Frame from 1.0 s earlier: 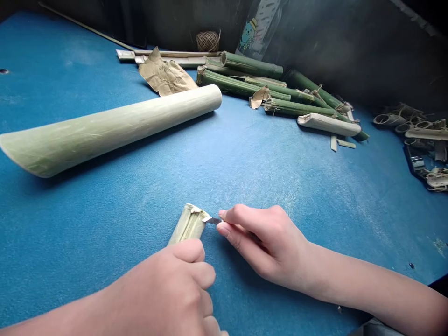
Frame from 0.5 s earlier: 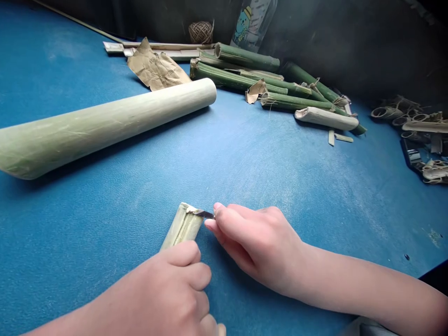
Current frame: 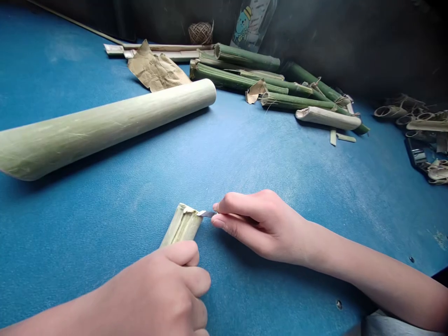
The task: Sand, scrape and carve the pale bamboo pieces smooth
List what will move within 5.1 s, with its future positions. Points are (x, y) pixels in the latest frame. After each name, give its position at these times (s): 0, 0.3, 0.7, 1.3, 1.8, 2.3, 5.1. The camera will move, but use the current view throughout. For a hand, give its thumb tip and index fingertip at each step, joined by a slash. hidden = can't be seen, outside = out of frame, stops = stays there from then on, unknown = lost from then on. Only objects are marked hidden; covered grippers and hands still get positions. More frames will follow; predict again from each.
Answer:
small carving knife: (212, 214) (208, 213) (208, 211) (202, 217) (215, 212) (220, 199) (226, 262)
left hand: (206, 303)/(182, 332) (198, 282)/(191, 310) outside (215, 331)/outside outside (200, 317)/outside unknown
right hand: (213, 224)/(242, 228) (211, 224)/(236, 230) (211, 221)/(224, 227) (209, 226)/(228, 235) (222, 222)/(229, 226) (224, 209)/(226, 215) (250, 250)/(245, 255)

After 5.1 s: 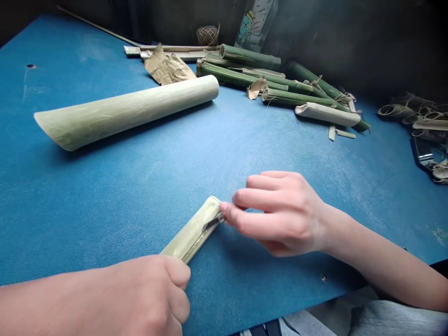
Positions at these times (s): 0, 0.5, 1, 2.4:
narrow pale split bamboo piece: hidden (192, 222) (165, 208) (203, 219)
small carving knife: (218, 218) (247, 158) (248, 148) (259, 130)
right hand: (239, 209)/(235, 215) (253, 166)/(247, 167) (246, 155)/(233, 144) (257, 139)/(248, 124)

